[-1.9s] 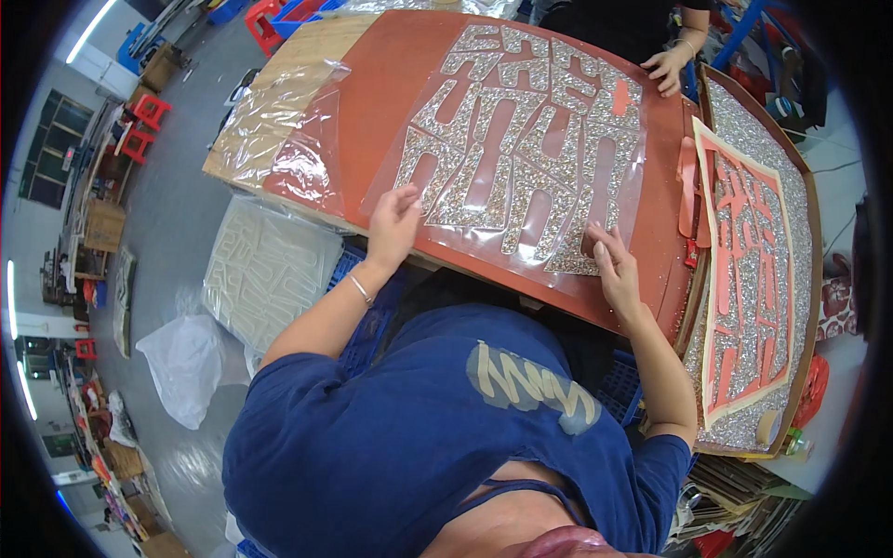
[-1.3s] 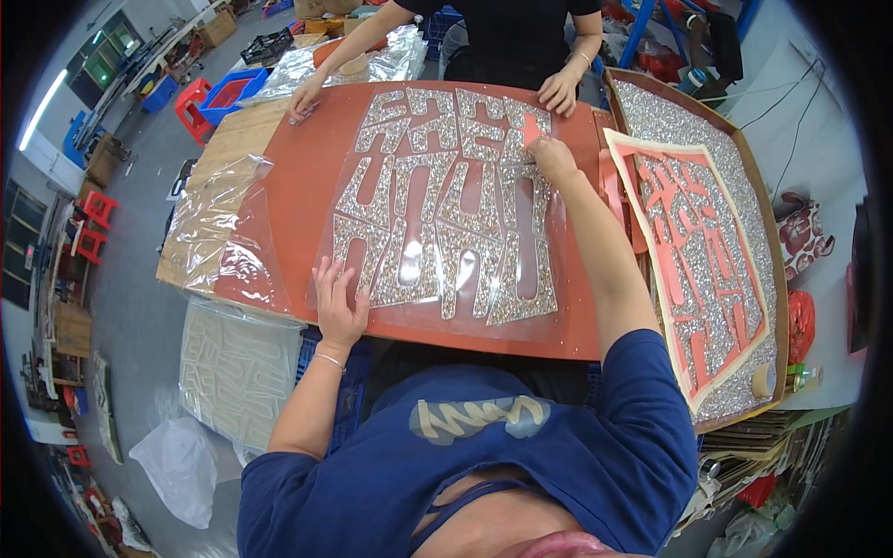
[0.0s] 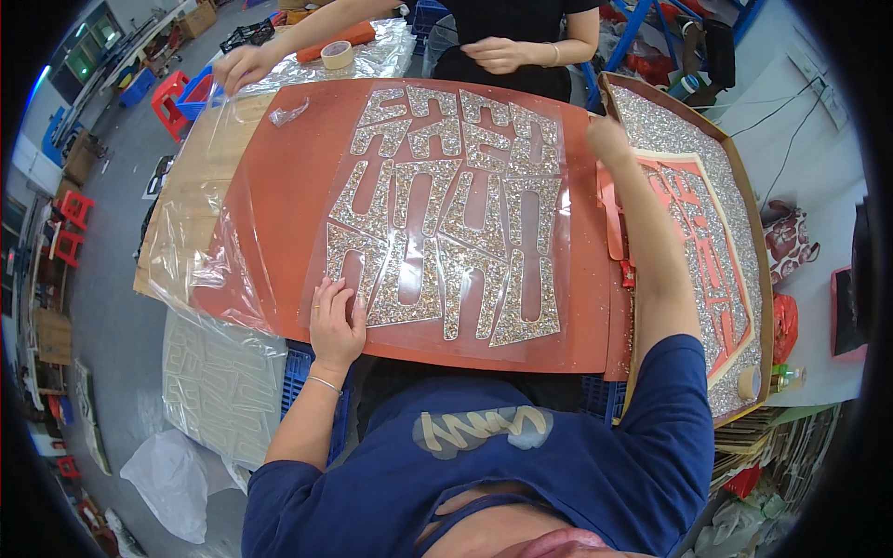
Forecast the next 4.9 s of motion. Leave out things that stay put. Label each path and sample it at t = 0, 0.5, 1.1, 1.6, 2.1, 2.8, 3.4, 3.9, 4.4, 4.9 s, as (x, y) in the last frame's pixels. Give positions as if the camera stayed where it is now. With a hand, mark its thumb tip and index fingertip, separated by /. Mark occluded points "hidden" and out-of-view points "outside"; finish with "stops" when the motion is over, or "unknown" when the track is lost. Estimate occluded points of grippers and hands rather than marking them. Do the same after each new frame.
small pink cutout piece: (590, 130) (589, 159) stops
large clear plastic film: (216, 223) (216, 223) (216, 223) (380, 47) (454, 105) (445, 185) (470, 218) (472, 228) (465, 237) (453, 238)
left hand: (358, 304)/(349, 292) (330, 303)/(330, 291) (228, 234)/(296, 215) (196, 34)/(295, 29) (322, 98)/(330, 98) (324, 175)/(315, 186) (354, 270)/(360, 279) (359, 286)/(360, 292) (348, 284)/(358, 282) (336, 334)/(341, 321)
right hand: (592, 129)/(594, 133) (523, 311)/(518, 288) (522, 277)/(468, 228) (641, 252)/(556, 209) (490, 252)/(476, 233) (495, 338)/(484, 330) (579, 361)/(566, 358) (575, 371)/(563, 368) (572, 374)/(560, 372) (562, 370)/(551, 371)

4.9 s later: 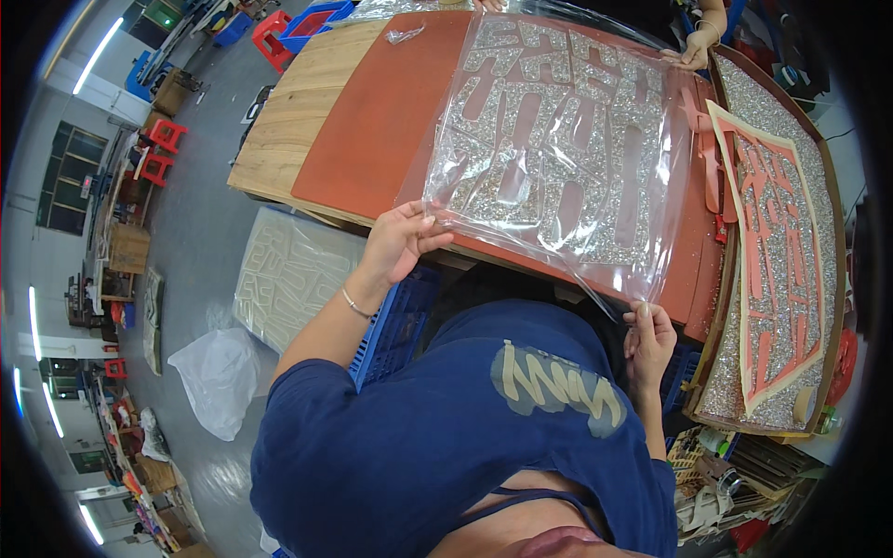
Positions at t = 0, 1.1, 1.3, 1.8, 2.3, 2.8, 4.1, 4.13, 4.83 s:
large clear plastic film: (558, 146) (554, 159) (554, 158) (558, 162) (558, 168) (551, 164) (555, 150) (557, 149) (562, 144)
narrow clear film strip: (405, 32) (405, 32) (405, 32) (405, 32) (405, 32) (405, 32) (405, 32) (405, 32) (591, 74)
left hand: (431, 216)/(439, 206) (419, 190)/(421, 195) (408, 209)/(413, 208) (406, 193)/(409, 201) (415, 204)/(410, 211) (425, 211)/(410, 206) (409, 215)/(421, 198) (411, 214)/(423, 199) (551, 31)/(561, 73)
right hand: (646, 306)/(635, 305) (652, 306)/(641, 308) (652, 306)/(643, 303) (663, 292)/(689, 267) (650, 290)/(652, 275) (645, 291)/(648, 280) (461, 307)/(442, 281) (461, 294)/(443, 271) (608, 112)/(602, 112)

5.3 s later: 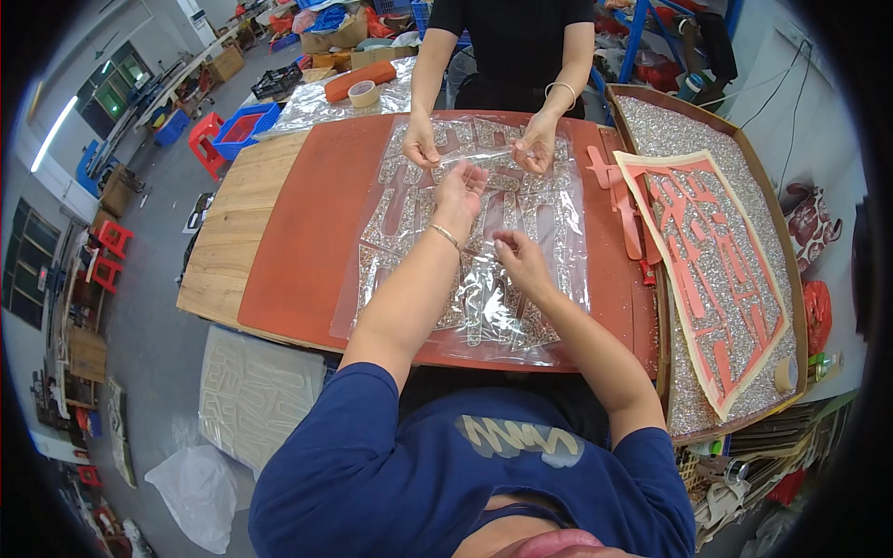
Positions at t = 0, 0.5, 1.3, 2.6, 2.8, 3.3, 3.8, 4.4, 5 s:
narrow clear film strip: (486, 195) (467, 177) (465, 198) (356, 274) (348, 275) (349, 276) (349, 272) (350, 262) (363, 248)
left hand: (461, 159)/(464, 164) (453, 175)/(447, 158) (452, 211)/(454, 222) (370, 292)/(374, 291) (358, 295)/(361, 299) (356, 314)/(356, 322) (361, 321)/(359, 331) (364, 364)/(365, 341) (337, 331)/(331, 314)
right hand: (497, 242)/(495, 236) (466, 183)/(460, 190) (482, 222)/(466, 230) (380, 345)/(384, 358) (380, 350)/(384, 363) (423, 331)/(420, 326) (393, 313)/(385, 306) (367, 291)/(361, 274) (378, 439)/(360, 408)

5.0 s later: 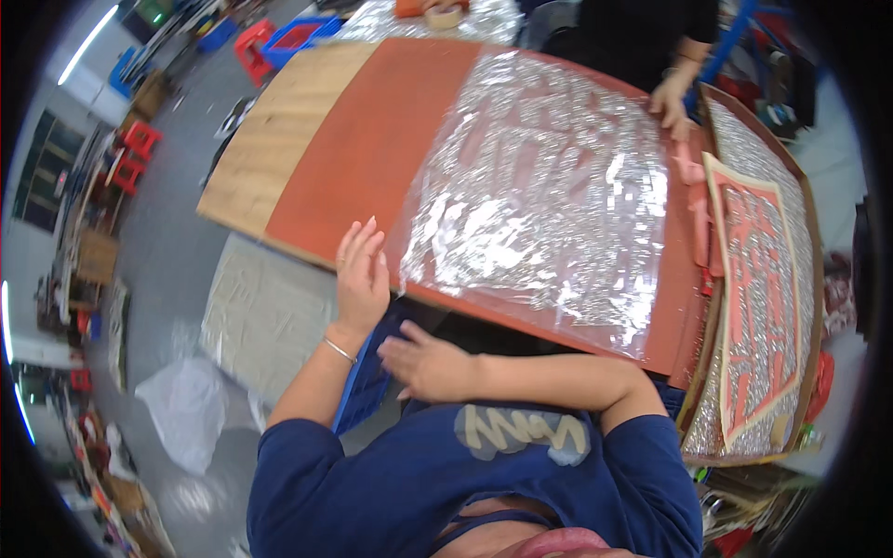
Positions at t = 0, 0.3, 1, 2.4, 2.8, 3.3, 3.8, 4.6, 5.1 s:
clear sheet with white outline patterns: (268, 314) (268, 314) (273, 319) (214, 318) (258, 207) (519, 198) (502, 196) (541, 189) (535, 176)
clear backing film: hidden hidden hidden hidden hidden (504, 194) (494, 194) (538, 188) (535, 176)
left hand: (383, 262)/(382, 241) (417, 307)/(391, 264) (350, 334)/(320, 322) (193, 336)/(201, 339) (357, 160)/(368, 128) (566, 332)/(572, 311) (453, 326)/(464, 300) unknown
right hand: (404, 391)/(391, 352) (595, 309)/(626, 266) (711, 360)/(724, 345) (723, 380)/(729, 368) (703, 368)/(708, 357) (664, 315)/(635, 303) (595, 241)/(599, 207) (571, 232)/(585, 193) (569, 234)/(588, 198)

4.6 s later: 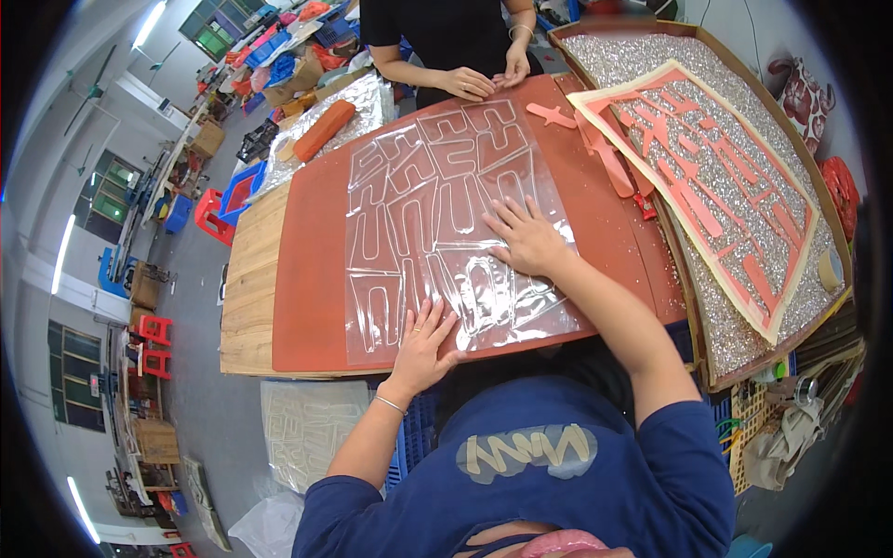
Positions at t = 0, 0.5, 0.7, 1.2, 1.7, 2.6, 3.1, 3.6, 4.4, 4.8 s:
right hand: (490, 251)/(482, 213) (492, 254)/(493, 213) (494, 257)/(492, 214) (516, 280)/(498, 239) (511, 306)/(487, 273) (510, 301)/(492, 284) (509, 302)/(492, 283) (508, 303)/(492, 285) (509, 310)/(492, 295) (510, 309)/(493, 295)

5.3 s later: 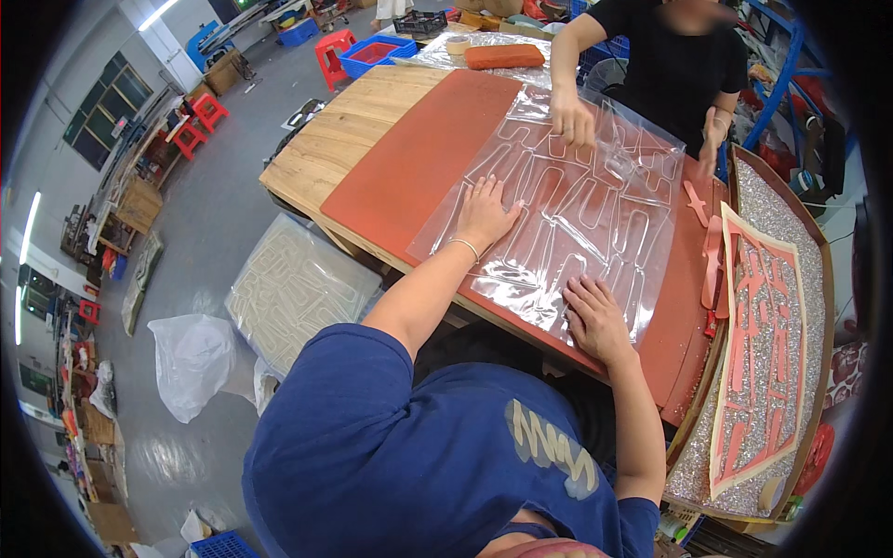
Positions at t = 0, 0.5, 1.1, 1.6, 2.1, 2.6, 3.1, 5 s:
clear backing film: (565, 206) (565, 206) (563, 218) (571, 203) (587, 220) (590, 219) (587, 223) (528, 317)
left hand: (519, 205)/(499, 180) (521, 207)/(496, 177) (533, 215)/(514, 179) (555, 142)/(547, 123) (560, 115)/(553, 104) (555, 113)/(563, 104) (545, 120)/(550, 110) (397, 336)/(402, 316)
right hand: (574, 313)/(570, 292) (597, 336)/(628, 308) (591, 179)/(591, 131) (621, 142)/(619, 121) (569, 190)/(566, 174) (567, 217)/(561, 196) (569, 221)/(565, 204) (586, 455)/(581, 441)

